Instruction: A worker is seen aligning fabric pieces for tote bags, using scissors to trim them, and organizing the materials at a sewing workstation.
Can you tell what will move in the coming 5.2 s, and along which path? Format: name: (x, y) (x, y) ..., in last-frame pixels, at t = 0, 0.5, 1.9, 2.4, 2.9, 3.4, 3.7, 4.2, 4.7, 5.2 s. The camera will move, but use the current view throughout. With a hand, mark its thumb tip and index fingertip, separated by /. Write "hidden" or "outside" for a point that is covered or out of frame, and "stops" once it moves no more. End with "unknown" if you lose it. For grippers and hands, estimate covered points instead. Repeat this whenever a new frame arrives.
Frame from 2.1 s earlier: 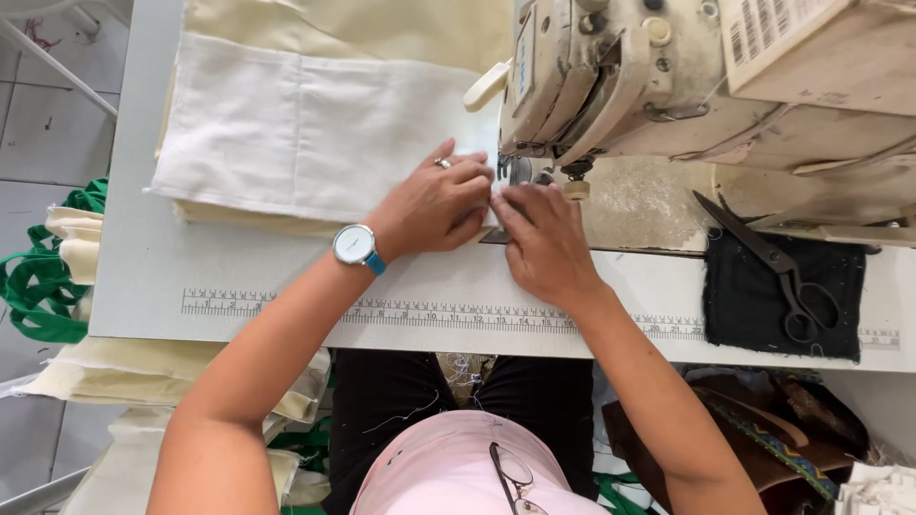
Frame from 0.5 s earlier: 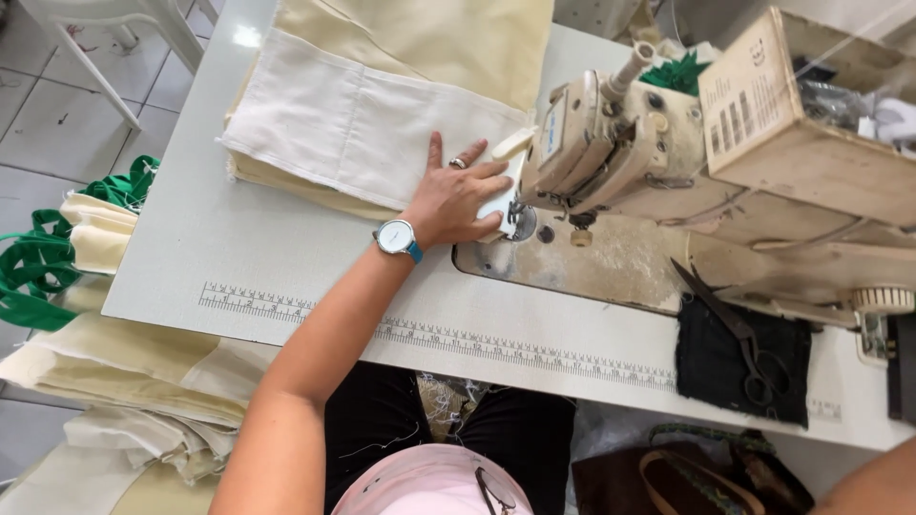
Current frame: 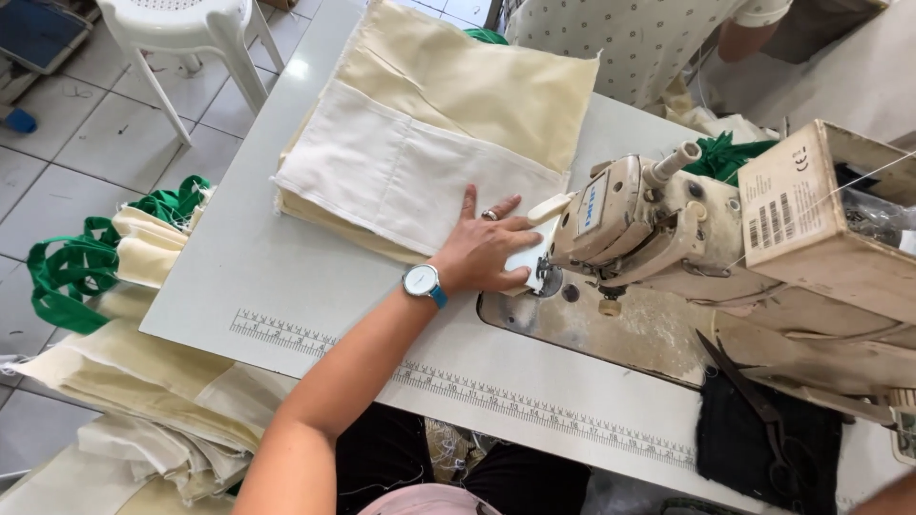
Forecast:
cream tote bag with white pocket and green handles: (441, 126) (324, 140) (310, 192) (306, 191) (307, 190) (306, 195) (311, 192) (261, 193) (178, 143) (233, 295)
large black scissors: (769, 415) (769, 415) (510, 382) (506, 386) (528, 373) (495, 388) (467, 382) (517, 408) (514, 422) (492, 442)
left hand: (528, 273)/(541, 242) (468, 230)/(464, 195) (454, 313)/(461, 274) (451, 297)/(461, 274) (453, 304)/(462, 288) (436, 286)/(441, 278) (447, 294)/(444, 289) (286, 297)/(289, 301) (161, 274)/(158, 270) (348, 327)/(300, 291)

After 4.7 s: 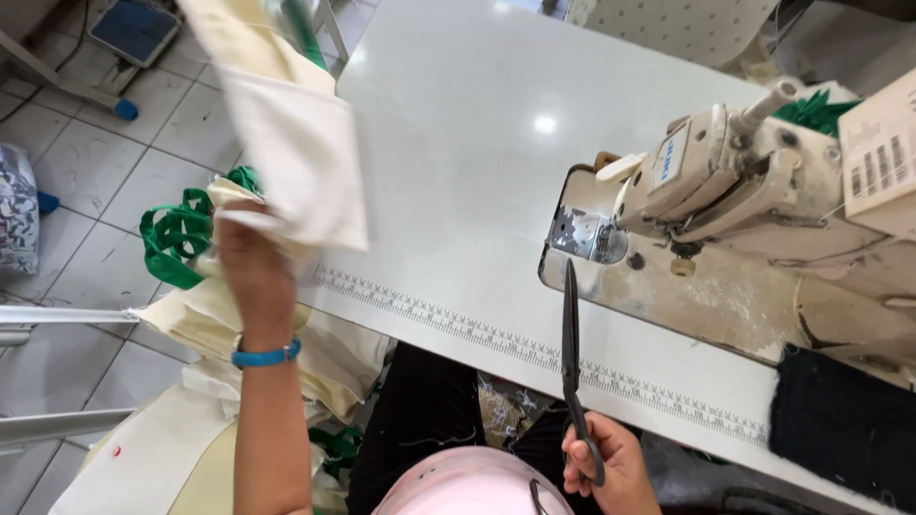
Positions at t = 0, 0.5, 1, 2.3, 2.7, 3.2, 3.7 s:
cream tote bag with white pocket and green handles: (279, 100) (323, 237) (330, 237) (315, 242) (309, 241) (300, 239) (299, 245)
large black scissors: (571, 375) (551, 388) (519, 395) (489, 396) (446, 364) (432, 355) (422, 338)
left hand: (263, 218)/(261, 214) (421, 271)/(377, 238) (396, 244)/(396, 260) (404, 237)/(398, 252) (388, 239)/(386, 254) (381, 238)/(384, 245) (376, 242)/(381, 252)
right hand: (569, 434)/(567, 448) (550, 455)/(550, 465) (532, 466)/(531, 468) (518, 462)/(509, 462) (488, 398)/(476, 429) (466, 390)/(458, 416) (451, 391)/(448, 403)

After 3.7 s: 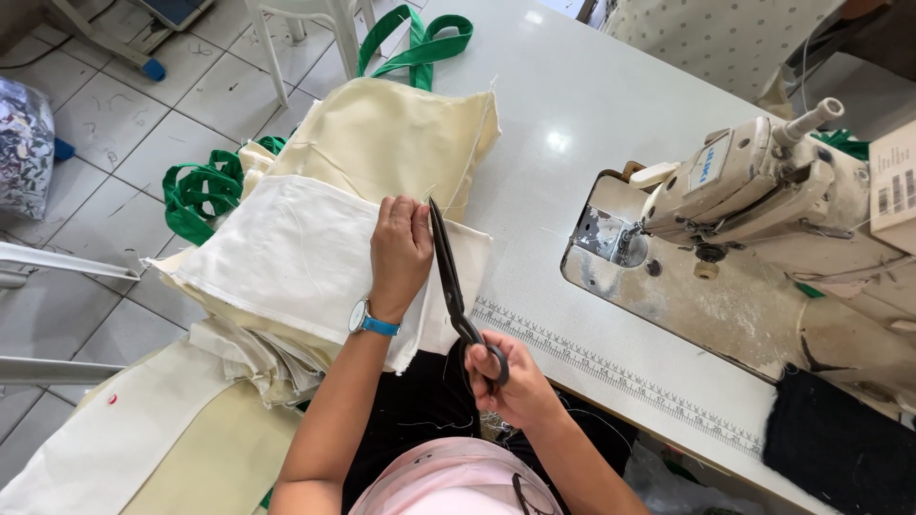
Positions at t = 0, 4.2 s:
cream tote bag with white pocket and green handles: (348, 200) (435, 249)
large black scissors: (455, 303) outside
left hand: (421, 208)/(423, 219) (546, 392)/(563, 348)
right hand: (479, 354)/(471, 369) (553, 243)/(542, 240)

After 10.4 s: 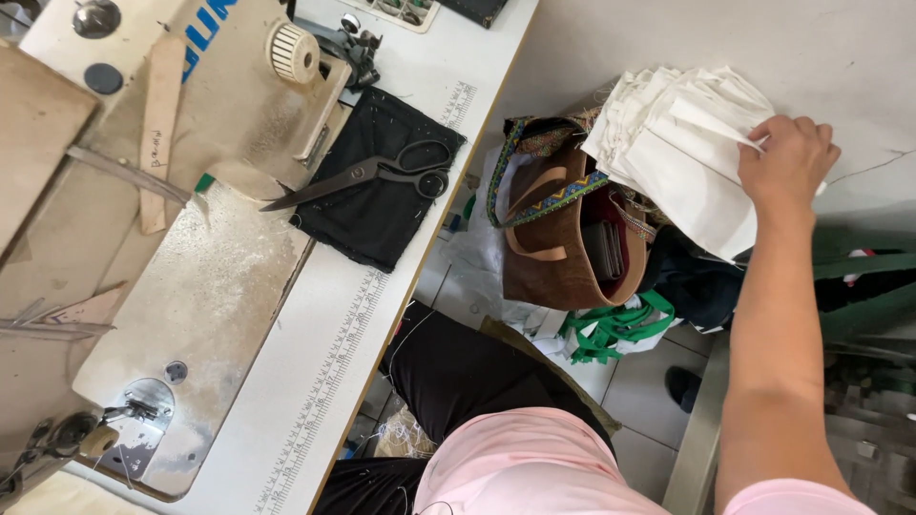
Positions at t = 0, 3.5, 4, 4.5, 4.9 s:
small white fabric piece: (708, 164) (704, 172) (693, 170) (606, 197) outside
right hand: (744, 152)/(750, 146) (733, 171)/(729, 170) (697, 152)/(715, 148) (601, 279)/(581, 259) (358, 499)/(333, 473)

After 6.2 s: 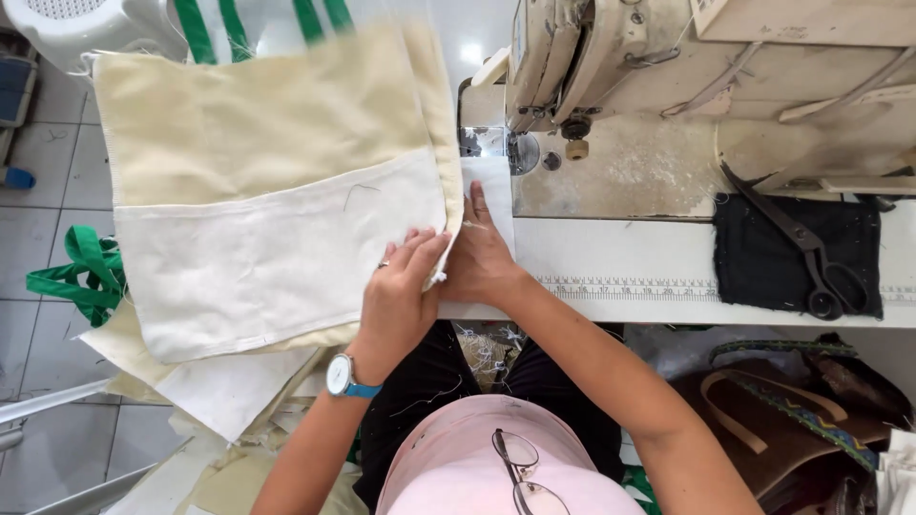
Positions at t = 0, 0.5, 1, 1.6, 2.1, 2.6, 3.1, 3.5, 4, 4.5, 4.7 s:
cream tote bag with white pocket and green handles: (272, 193) (249, 172) (290, 180) (295, 178) (295, 168) (293, 161) (293, 169) (301, 166) (318, 154) (327, 147) (326, 150)
small white fabric piece: (484, 215) (452, 214) (485, 240) (488, 240) (487, 238) (484, 235) (492, 234) (497, 232) (503, 235) stops
left hand: (431, 268)/(446, 237) (398, 249)/(422, 216) (455, 291)/(466, 260) (457, 280)/(468, 252) (464, 292)/(472, 248) (470, 302)/(465, 252) (431, 143)/(458, 127) (445, 99)/(458, 93) (477, 119)/(478, 109) (499, 118)/(497, 114) (498, 125)/(490, 121)
right hand: (420, 289)/(414, 212) (439, 258)/(443, 193) (468, 255)/(454, 207) (466, 262)/(466, 211) (467, 271)/(465, 203) (462, 276)/(469, 197) (476, 274)/(463, 228) (479, 275)/(471, 234) (477, 283)/(483, 248) (480, 284)/(490, 251) (482, 284)/(491, 252)

